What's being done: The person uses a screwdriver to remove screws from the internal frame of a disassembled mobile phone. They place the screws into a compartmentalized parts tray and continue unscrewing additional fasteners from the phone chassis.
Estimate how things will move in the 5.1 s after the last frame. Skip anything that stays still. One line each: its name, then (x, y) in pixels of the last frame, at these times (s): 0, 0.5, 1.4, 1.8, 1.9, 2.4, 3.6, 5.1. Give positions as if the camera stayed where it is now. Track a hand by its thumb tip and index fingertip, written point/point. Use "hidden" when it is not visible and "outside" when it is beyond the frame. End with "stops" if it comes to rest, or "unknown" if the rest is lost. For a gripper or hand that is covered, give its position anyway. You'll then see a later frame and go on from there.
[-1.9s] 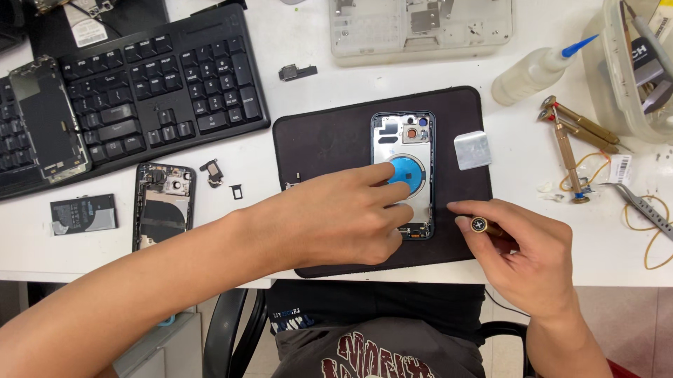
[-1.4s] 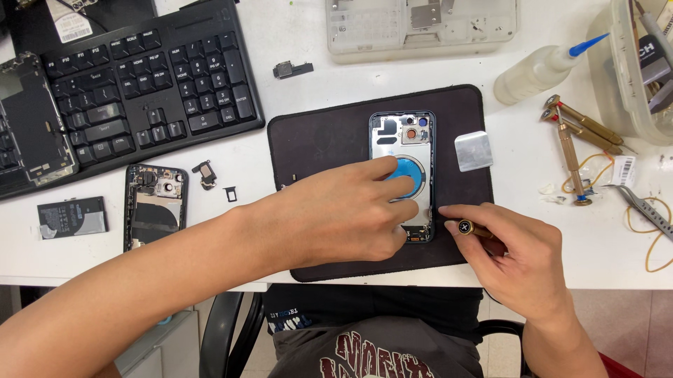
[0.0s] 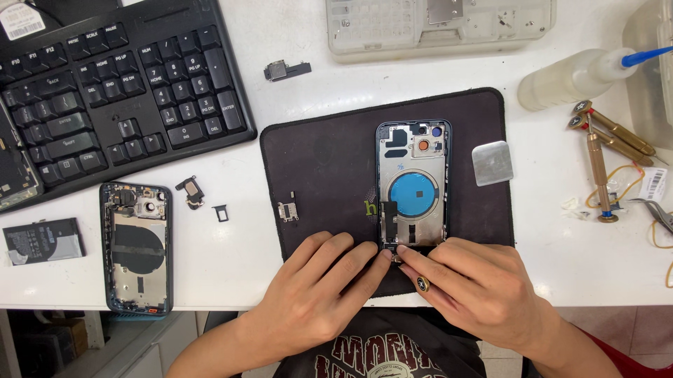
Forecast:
brass precision screwdriver: (419, 280) (417, 281) (420, 289) (422, 288) (421, 288) (417, 287) (438, 273) (434, 281)
left hand: (366, 281)/(381, 252) (369, 278)/(380, 251) (370, 276)/(383, 251) (370, 275)/(382, 251) (376, 277)/(381, 252) (385, 272)/(383, 242) (387, 266)/(388, 246) (384, 266)/(386, 252)
right hand: (408, 273)/(403, 248) (410, 274)/(403, 248) (410, 279)/(404, 251) (412, 277)/(405, 249) (412, 275)/(406, 248) (415, 279)/(403, 250) (436, 263)/(430, 246) (427, 266)/(422, 249)

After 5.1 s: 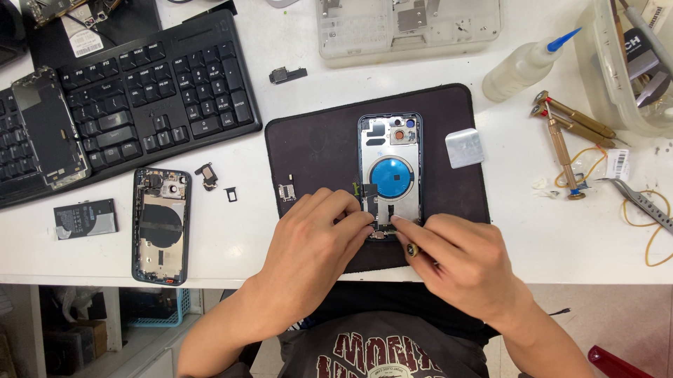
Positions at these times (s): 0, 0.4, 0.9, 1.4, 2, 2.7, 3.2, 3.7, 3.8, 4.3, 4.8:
brass precision screwdriver: (412, 250) (388, 250) (399, 254) (461, 252) (428, 265) (520, 243) outside outside outside outside (424, 31)
left hand: (366, 233)/(367, 221) (364, 235)/(368, 221) (365, 239)/(368, 215) (360, 236)/(361, 217) (292, 134)/(284, 120) (296, 140)/(289, 122) (358, 245)/(349, 233) (354, 241)/(344, 231) (353, 243)/(344, 232) (354, 242)/(345, 231) (341, 230)/(329, 214)
right hand: (407, 239)/(399, 218) (387, 249)/(378, 222) (388, 257)/(376, 228) (435, 239)/(427, 217) (431, 264)/(415, 242) (472, 214)/(460, 190) outside outside outside outside (405, 55)/outside

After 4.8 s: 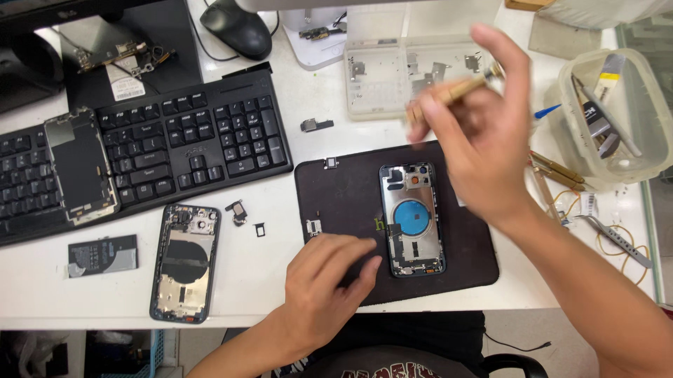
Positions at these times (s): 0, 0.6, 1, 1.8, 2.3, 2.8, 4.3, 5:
brass precision screwdriver: (452, 92) (440, 230) (445, 236) (446, 238) (456, 264) (436, 263) (417, 268) (410, 276)
left hand: (375, 258)/(367, 242) (392, 264)/(389, 252) (391, 261)/(386, 253) (399, 265)/(389, 249) (407, 277)/(403, 257) (405, 276)/(402, 257) (388, 283)/(387, 267) (389, 297)/(390, 273)
right hand: (435, 109)/(478, 51) (435, 236)/(459, 185) (434, 243)/(467, 194) (440, 248)/(470, 199) (444, 272)/(467, 240) (428, 271)/(435, 245) (441, 287)/(407, 260) (446, 296)/(416, 262)

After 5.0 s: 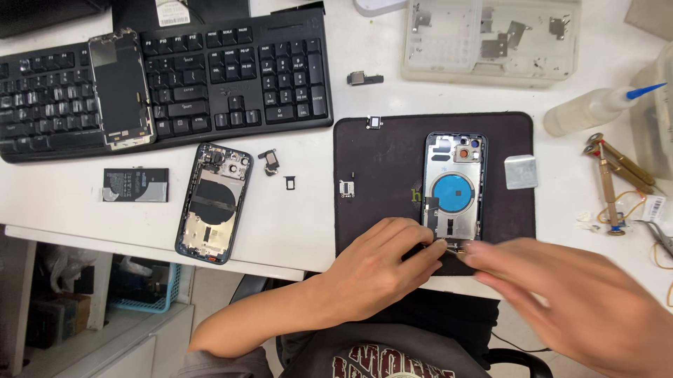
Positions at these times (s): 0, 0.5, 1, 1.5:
brass precision screwdriver: (463, 255) (469, 229) (477, 198) (551, 301)
black and grey loudspeaker module: (365, 79) (391, 132) (425, 203) (467, 273)
left hand: (434, 272)/(440, 247) (365, 216)/(366, 198) (405, 246)/(411, 209) (474, 280)/(485, 252)
right hand: (498, 282)/(475, 242) (373, 83)/(368, 76) (451, 195)/(442, 173) (496, 292)/(507, 266)

